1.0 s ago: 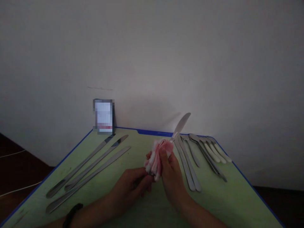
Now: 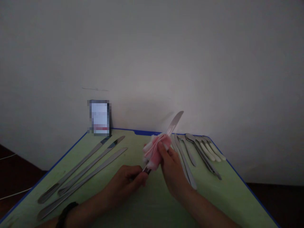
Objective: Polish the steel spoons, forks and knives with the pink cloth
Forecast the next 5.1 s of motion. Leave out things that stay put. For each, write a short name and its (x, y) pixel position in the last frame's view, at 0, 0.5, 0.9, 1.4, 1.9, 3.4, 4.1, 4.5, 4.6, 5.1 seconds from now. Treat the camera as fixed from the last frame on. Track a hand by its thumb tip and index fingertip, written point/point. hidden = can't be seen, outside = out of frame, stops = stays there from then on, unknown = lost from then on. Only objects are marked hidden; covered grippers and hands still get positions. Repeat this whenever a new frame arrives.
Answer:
pink and white cloth: (156, 149) (151, 155) (170, 136) (192, 124) (167, 139) (189, 129) (192, 128) (149, 151) (147, 155) (150, 153)
steel table knife: (162, 143) (158, 144) (164, 151) (172, 151) (161, 154) (174, 151) (172, 151) (149, 151) (149, 149) (153, 148)
left hand: (147, 174)/(139, 188) (149, 176)/(142, 190) (150, 178)/(150, 190) (152, 184)/(153, 191) (151, 182)/(152, 186) (151, 179)/(153, 185) (148, 175)/(147, 180) (154, 178)/(155, 178) (151, 175)/(154, 176) (150, 174)/(152, 177)
right hand: (160, 140)/(155, 147) (153, 147)/(149, 155) (171, 134)/(163, 143) (194, 116)/(182, 119) (169, 132)/(165, 142) (198, 119)/(181, 120) (203, 122)/(176, 125) (157, 143)/(145, 149) (152, 145)/(144, 151) (153, 145)/(146, 154)

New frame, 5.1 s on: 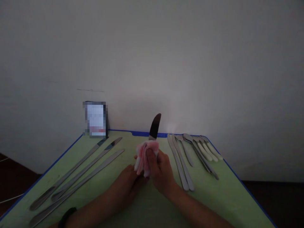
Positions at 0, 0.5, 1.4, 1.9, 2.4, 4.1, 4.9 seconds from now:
pink and white cloth: (146, 155) (171, 138) (168, 142) (158, 147) (162, 141) hidden (169, 138)
steel table knife: (150, 149) (161, 157) (160, 156) (159, 150) (160, 153) (163, 154) (162, 154)
right hand: (149, 147)/(143, 156) (179, 126)/(162, 129) (180, 126)/(158, 133) (159, 135)/(151, 140) (166, 128)/(155, 126) unknown

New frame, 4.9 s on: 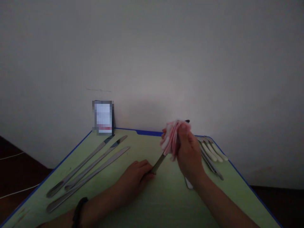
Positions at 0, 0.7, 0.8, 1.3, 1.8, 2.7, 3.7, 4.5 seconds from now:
pink and white cloth: (174, 136) (176, 136) (178, 137) (165, 145) (170, 141) hidden (167, 146) (177, 140)
steel table knife: (167, 152) (167, 154) (168, 154) (168, 143) (172, 125) (166, 128) (158, 137) (164, 130)
left hand: (152, 173)/(152, 178) (151, 174)/(152, 176) (151, 174)/(152, 175) (147, 169)/(150, 167) (143, 139)/(146, 138) (142, 121)/(134, 134) (156, 127)/(141, 144) (147, 115)/(131, 133)
right hand: (179, 126)/(165, 130) (180, 125)/(165, 128) (186, 123)/(169, 125) (172, 133)/(161, 138) (170, 126)/(164, 137) unknown

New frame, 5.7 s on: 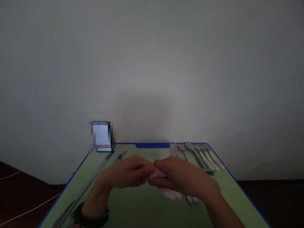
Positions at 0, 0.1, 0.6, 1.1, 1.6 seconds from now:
pink and white cloth: (164, 182) (164, 181) (181, 165) (167, 169) (171, 180)
steel table knife: hidden hidden (152, 156) (143, 153) (137, 157)
left hand: (156, 168)/(142, 182) (155, 167)/(141, 181) (117, 149)/(107, 164) (114, 132)/(112, 143) (98, 129)/(97, 152)
right hand: (153, 181)/(158, 178) (152, 181)/(158, 178) (167, 166)/(172, 166) (156, 163)/(161, 166) (155, 172)/(165, 178)

